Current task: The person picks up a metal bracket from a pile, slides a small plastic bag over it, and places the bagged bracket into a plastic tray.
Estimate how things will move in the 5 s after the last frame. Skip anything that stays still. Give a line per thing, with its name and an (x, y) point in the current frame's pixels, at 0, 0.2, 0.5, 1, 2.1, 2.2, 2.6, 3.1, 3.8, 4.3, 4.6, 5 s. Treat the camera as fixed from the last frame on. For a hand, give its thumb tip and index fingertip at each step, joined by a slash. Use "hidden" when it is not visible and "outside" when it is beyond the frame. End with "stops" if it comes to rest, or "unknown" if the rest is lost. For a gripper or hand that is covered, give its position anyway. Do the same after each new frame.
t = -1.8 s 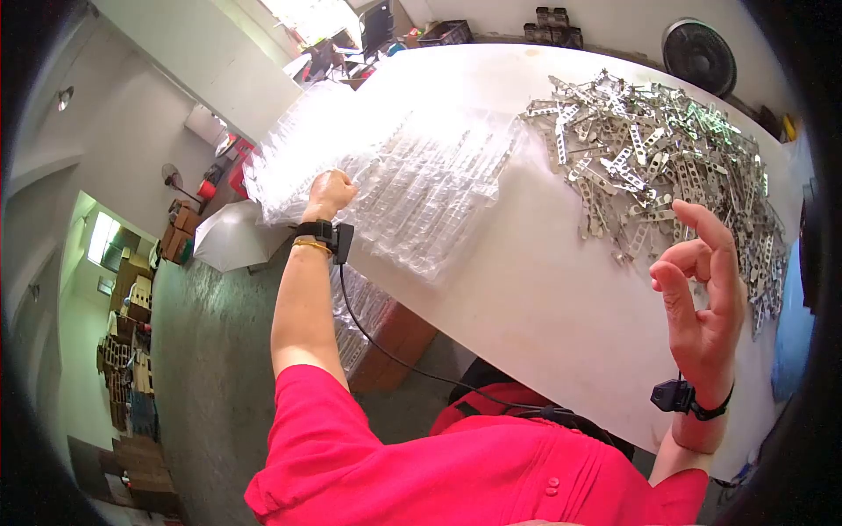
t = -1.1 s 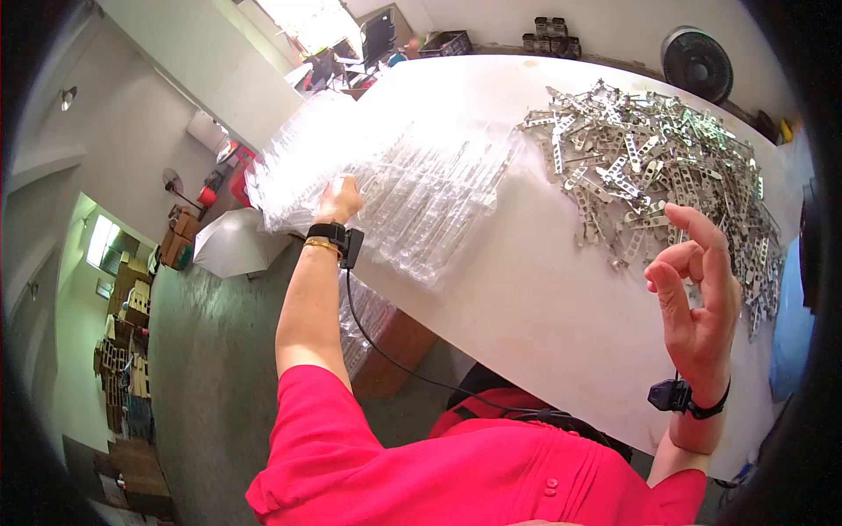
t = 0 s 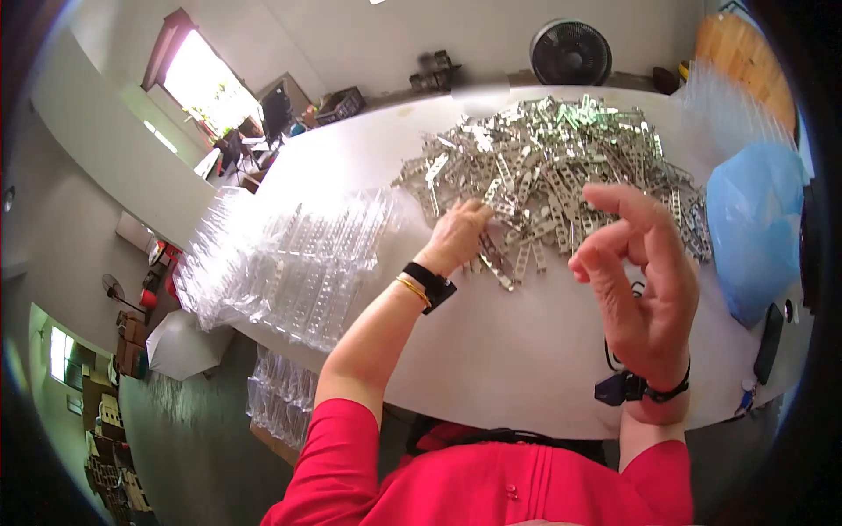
perforated metal bracket: hidden hidden hidden (476, 235) (473, 211) (478, 212) (485, 220) (487, 232) (471, 201) (491, 152) (498, 154) (489, 174)
perforated metal bracket: hidden hidden hidden hidden (496, 222) (499, 224) (508, 231) (548, 269) stops
left hand: (475, 229)/(487, 218) (475, 229)/(487, 222) (479, 227)/(486, 226) (478, 212)/(482, 209) (452, 195)/(457, 195) (452, 197)/(458, 197) (461, 206)/(465, 205) (469, 216)/(473, 217) (445, 190)/(451, 191) (466, 152)/(468, 150) (464, 156)/(462, 154) (469, 169)/(469, 166)
right hand: (594, 245)/(602, 194) (588, 248)/(595, 195) (577, 249)/(587, 194) (573, 242)/(578, 192) (544, 224)/(540, 192) (538, 223)/(532, 195) (535, 231)/(523, 218) (535, 233)/(527, 229) (537, 251)/(542, 242) (438, 351)/(427, 346) (427, 353)/(425, 351) (422, 355)/(422, 372)

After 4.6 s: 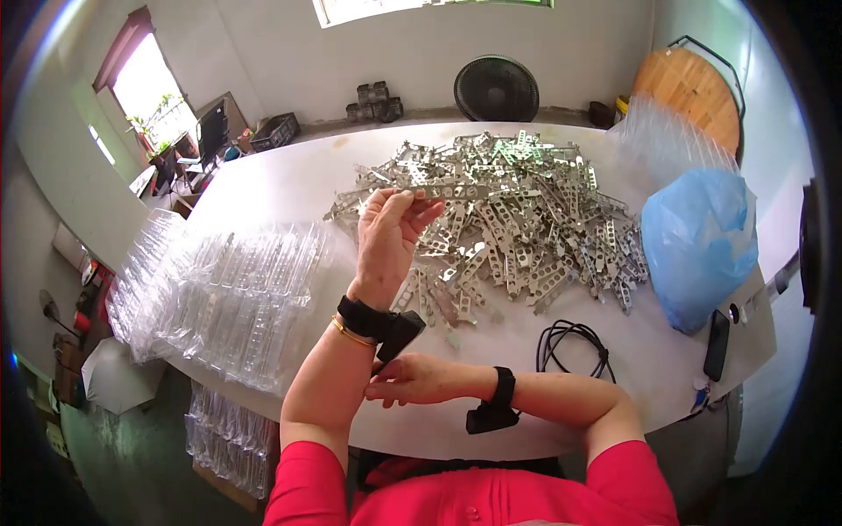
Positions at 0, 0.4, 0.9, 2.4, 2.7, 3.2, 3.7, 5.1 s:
perforated metal bracket: (438, 192) (428, 211) (419, 242) (439, 267) (439, 268) (437, 270) (433, 271) (408, 279)
left hand: (403, 193)/(402, 191) (407, 206)/(408, 203) (394, 239)/(397, 237) (411, 270)/(417, 266) (410, 270)/(415, 265) (407, 267)/(413, 262) (407, 265)/(411, 261) (398, 260)/(411, 261)
right hand: (370, 391)/(366, 388) (365, 393)/(367, 409) (406, 365)/(409, 369) (467, 273)/(469, 259) (465, 278)/(467, 262) (461, 284)/(468, 268) (459, 281)/(467, 278) (468, 278)/(469, 280)

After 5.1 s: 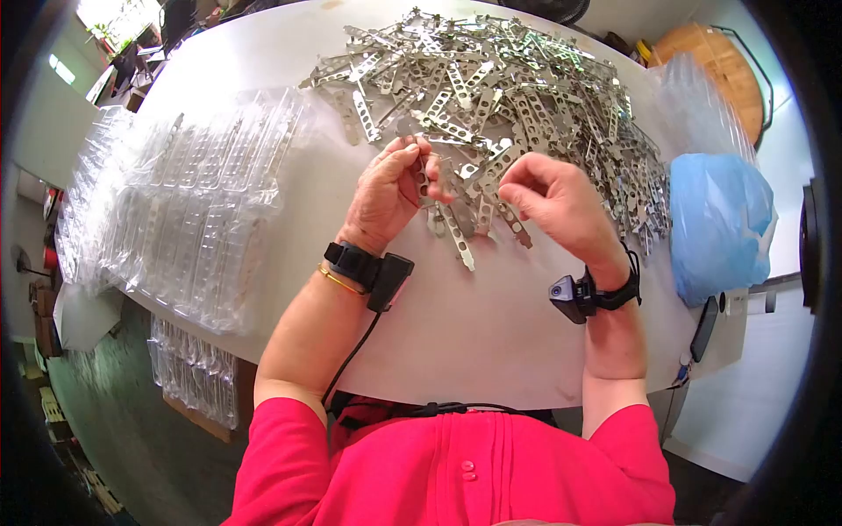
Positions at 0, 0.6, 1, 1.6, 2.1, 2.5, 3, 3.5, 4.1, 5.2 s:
perforated metal bracket: (447, 128) (447, 128) (447, 128) (456, 136) (457, 155) (461, 158) (479, 172) (480, 158) (465, 207) (469, 187)
right hand: (509, 187)/(508, 189) (501, 191)/(503, 174) (497, 184)/(488, 168) (508, 175)/(496, 161) (514, 176)/(501, 169) (502, 183)/(499, 173) (520, 186)/(515, 178) (533, 169)/(536, 160) (486, 202)/(487, 209) (480, 212)/(491, 211)

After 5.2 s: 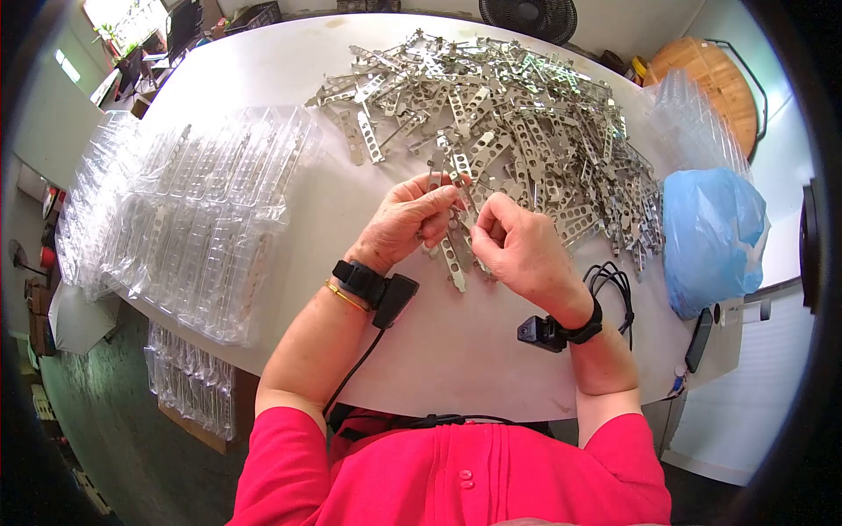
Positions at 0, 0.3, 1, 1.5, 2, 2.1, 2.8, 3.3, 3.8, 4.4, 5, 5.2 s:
perforated metal bracket: (437, 201) (440, 207) (439, 207) (439, 205) (438, 205) (438, 205) (439, 198) (427, 189) (446, 197) (457, 209) (460, 216) (460, 215)
perforated metal bracket: (470, 208) (460, 219) (463, 220) (468, 217) (466, 216) (466, 217) (477, 209) (495, 201) (499, 200) (486, 207) (476, 214) (476, 214)
left hand: (450, 185)/(467, 178) (456, 193)/(461, 197) (455, 194)/(459, 197) (456, 193)/(461, 195) (456, 192)/(461, 196) (458, 194)/(462, 198) (456, 192)/(469, 195) (412, 157)/(461, 174) (437, 179)/(449, 177) (442, 184)/(457, 188) (445, 189)/(458, 196) (447, 189)/(458, 196)
right hand: (480, 232)/(490, 231) (469, 239)/(479, 238) (471, 222)/(485, 217) (477, 219)/(486, 209) (470, 220)/(484, 207) (464, 226)/(482, 211) (480, 213)/(486, 203) (500, 197)/(498, 188) (504, 185)/(497, 183) (495, 192)/(495, 195) (480, 205)/(484, 205) (478, 206)/(483, 206)

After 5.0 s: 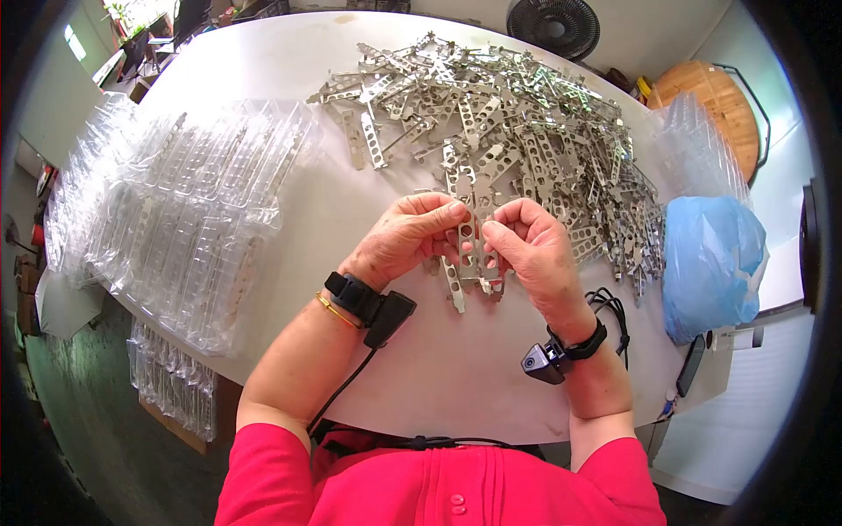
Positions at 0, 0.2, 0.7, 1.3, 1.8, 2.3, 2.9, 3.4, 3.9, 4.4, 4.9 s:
right hand: (490, 223)/(493, 224) (487, 225)/(492, 224) (487, 228)/(491, 227) (487, 228)/(492, 231) (489, 228)/(493, 231) (489, 228)/(493, 232) (487, 228)/(492, 231) (486, 229)/(491, 232) (486, 230)/(491, 233) (485, 231)/(490, 236) (485, 237)/(493, 241)

